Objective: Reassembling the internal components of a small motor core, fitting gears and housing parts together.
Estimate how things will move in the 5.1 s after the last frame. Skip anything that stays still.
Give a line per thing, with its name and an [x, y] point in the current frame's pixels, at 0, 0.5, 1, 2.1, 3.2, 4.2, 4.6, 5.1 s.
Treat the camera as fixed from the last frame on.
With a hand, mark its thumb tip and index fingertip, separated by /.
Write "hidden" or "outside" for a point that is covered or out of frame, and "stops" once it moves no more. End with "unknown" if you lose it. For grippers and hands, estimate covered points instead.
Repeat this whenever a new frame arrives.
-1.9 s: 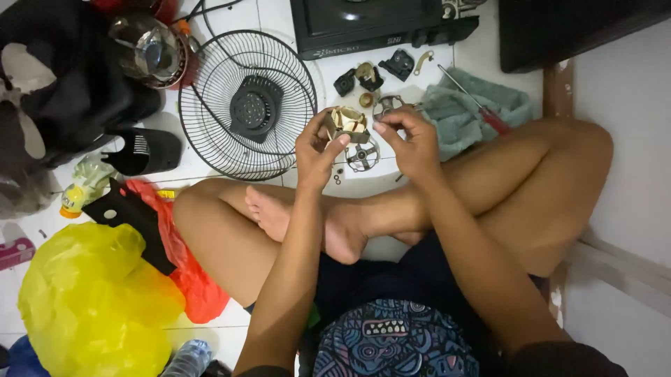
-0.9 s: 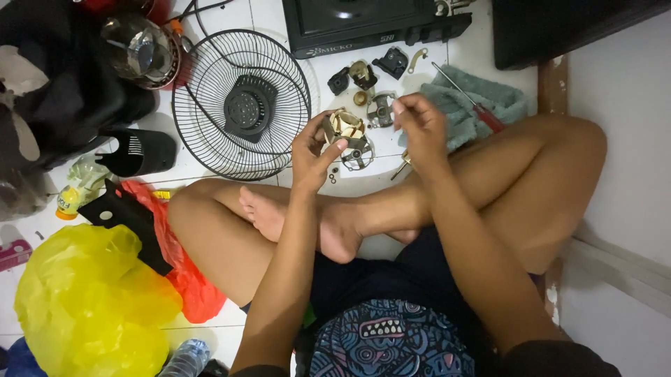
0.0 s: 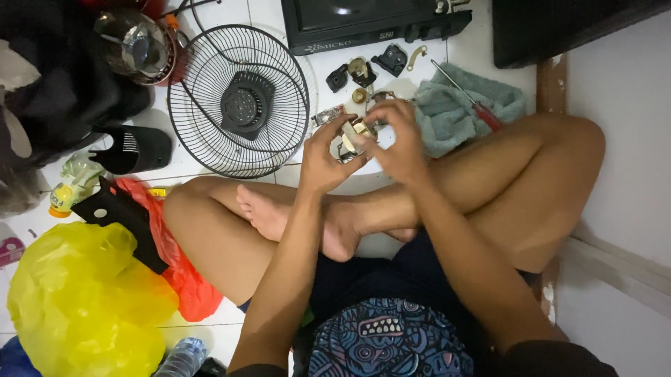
motor stator core with windings: [356, 137] [332, 130] [325, 139] [355, 125] [363, 125] [390, 125] [362, 131] [343, 142]
left hand: [370, 159]/[353, 117] [336, 132]/[321, 112] [355, 138]/[326, 124] [359, 152]/[341, 102] [353, 142]/[346, 123] [351, 138]/[348, 120] [318, 125]/[315, 112] [321, 127]/[322, 117]
right hand: [351, 139]/[366, 124] [370, 126]/[377, 110] [369, 158]/[367, 138] [356, 141]/[365, 102] [356, 141]/[376, 98] [409, 132]/[389, 101] [361, 150]/[364, 112] [350, 156]/[340, 128]

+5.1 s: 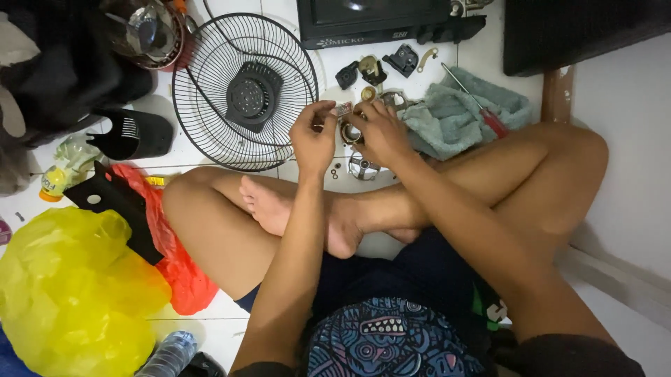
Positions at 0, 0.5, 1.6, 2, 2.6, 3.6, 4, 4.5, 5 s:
small round gear with white shaft: [368, 65] [368, 65] [377, 107] [387, 120] [438, 109] [432, 91] [451, 71] [452, 81] [442, 76]
small light blue cloth: [428, 132] [428, 132] [428, 136] [435, 124] [455, 125] [462, 86] [473, 81] [467, 90] [470, 75]
left hand: [331, 116]/[332, 106] [348, 77]/[352, 68] [358, 117]/[356, 105] [377, 130]/[374, 120] [399, 131]/[401, 115] [402, 134]/[395, 106] [400, 125]/[393, 96] [404, 135]/[394, 112] [402, 130]/[394, 101]
right hand: [356, 148]/[347, 119] [400, 137]/[405, 114] [405, 137]/[410, 124] [438, 110]/[437, 103] [402, 134]/[406, 110] [421, 120]/[425, 98] [413, 114]/[420, 103] [405, 128]/[407, 114] [417, 119]/[418, 104]

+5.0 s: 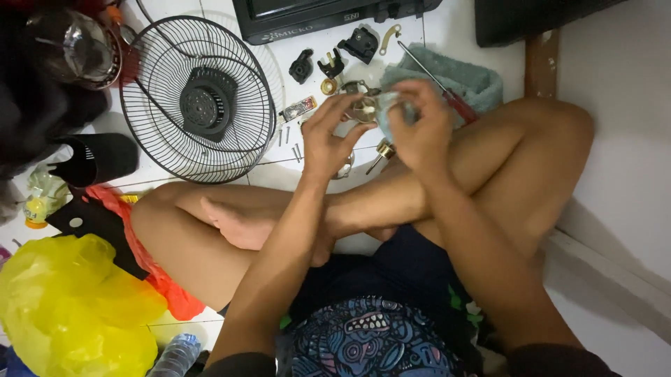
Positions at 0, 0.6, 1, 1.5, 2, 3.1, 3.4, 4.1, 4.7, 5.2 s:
small light blue cloth: [390, 113] [386, 121] [382, 122] [378, 122] [383, 126] [374, 125] stops
left hand: [376, 124]/[362, 93] [368, 123]/[354, 90] [370, 125]/[356, 94] [368, 126]/[355, 99] [374, 129]/[363, 99] [342, 105]/[359, 105] [361, 117]/[356, 84] [345, 117]/[364, 103] [347, 118]/[362, 107] [344, 116]/[361, 109]
right hand: [394, 108]/[394, 92] [384, 103]/[383, 88] [366, 122]/[370, 91] [370, 115]/[376, 101] [376, 108]/[383, 102] [362, 116]/[363, 105] [368, 110]/[368, 106] [368, 118]/[367, 107] [362, 123]/[361, 109] [362, 125]/[360, 110]

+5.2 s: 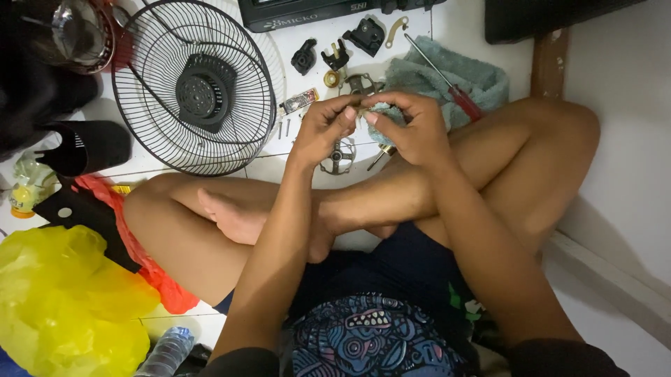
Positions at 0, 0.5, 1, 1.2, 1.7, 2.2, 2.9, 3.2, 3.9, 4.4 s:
small light blue cloth: [385, 123] [381, 125] [381, 115] [379, 112] [379, 116] [377, 118] [381, 120] [382, 113] [381, 111] [376, 112]
left hand: [350, 110]/[366, 103] [357, 115]/[366, 105] [348, 109]/[365, 98] [354, 112]/[360, 94] [357, 110]/[364, 91] [354, 109]/[363, 94] [363, 109]/[365, 98] [356, 105]/[366, 91] [361, 111]/[368, 96] [355, 105]/[357, 88]
right hand: [369, 118]/[366, 103] [372, 110]/[371, 106] [370, 117]/[381, 98] [367, 115]/[375, 91] [369, 110]/[369, 94] [368, 113]/[368, 99] [377, 106]/[374, 97] [385, 96]/[393, 82] [391, 87]/[383, 99] [374, 109]/[373, 85]

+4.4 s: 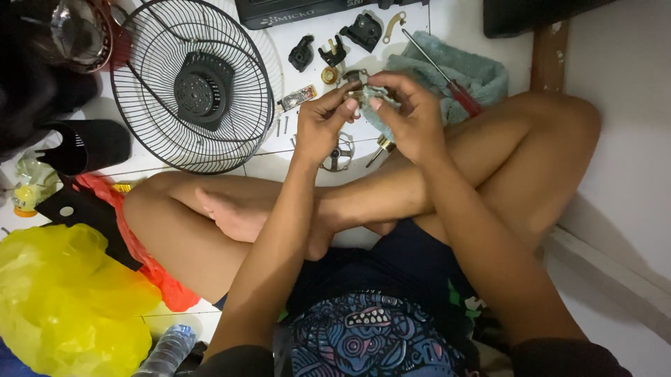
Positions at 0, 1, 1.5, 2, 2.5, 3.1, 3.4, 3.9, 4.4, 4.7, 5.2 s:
left hand: [355, 103]/[357, 86] [357, 106]/[360, 90] [354, 105]/[353, 86] [367, 112]/[364, 96] [352, 103]/[353, 84] [350, 104]/[354, 85] [354, 105]/[359, 91] [358, 107]/[352, 85] [354, 104]/[350, 82] stops
right hand: [374, 107]/[373, 83] [384, 90]/[380, 85] [373, 106]/[369, 91] [380, 98]/[374, 93] [369, 104]/[372, 86] [369, 108]/[370, 91] [371, 106]/[374, 93] [372, 97]/[370, 89] [364, 109]/[363, 96] [369, 102]/[368, 95] [365, 103]/[361, 96]

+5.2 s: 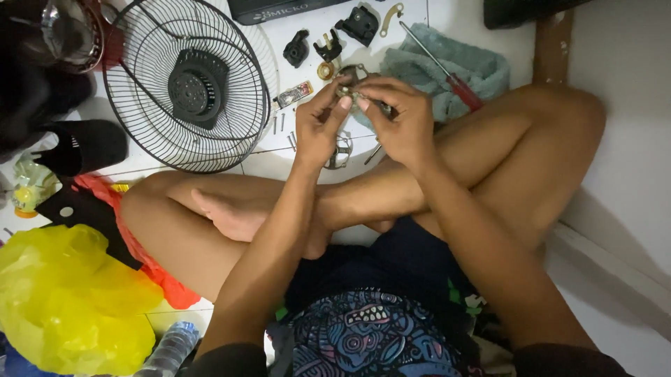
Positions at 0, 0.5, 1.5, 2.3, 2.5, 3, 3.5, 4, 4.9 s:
small light blue cloth: [364, 111] [367, 110] [370, 107] [374, 112] [370, 111] [375, 101] [364, 109] stops
left hand: [346, 102]/[348, 83] [353, 102]/[348, 69] [355, 108]/[348, 79] [367, 110]/[351, 79] [363, 104]/[348, 75] [357, 106]/[352, 75] [350, 101]/[345, 78] [353, 107]/[350, 88] [349, 108]/[349, 86]
right hand: [361, 100]/[357, 93] [371, 95]/[371, 84] [359, 102]/[350, 85] [370, 101]/[362, 86] [367, 102]/[358, 87] [375, 84]/[374, 74] [361, 101]/[353, 86] [361, 105]/[355, 93] [363, 107]/[356, 86]

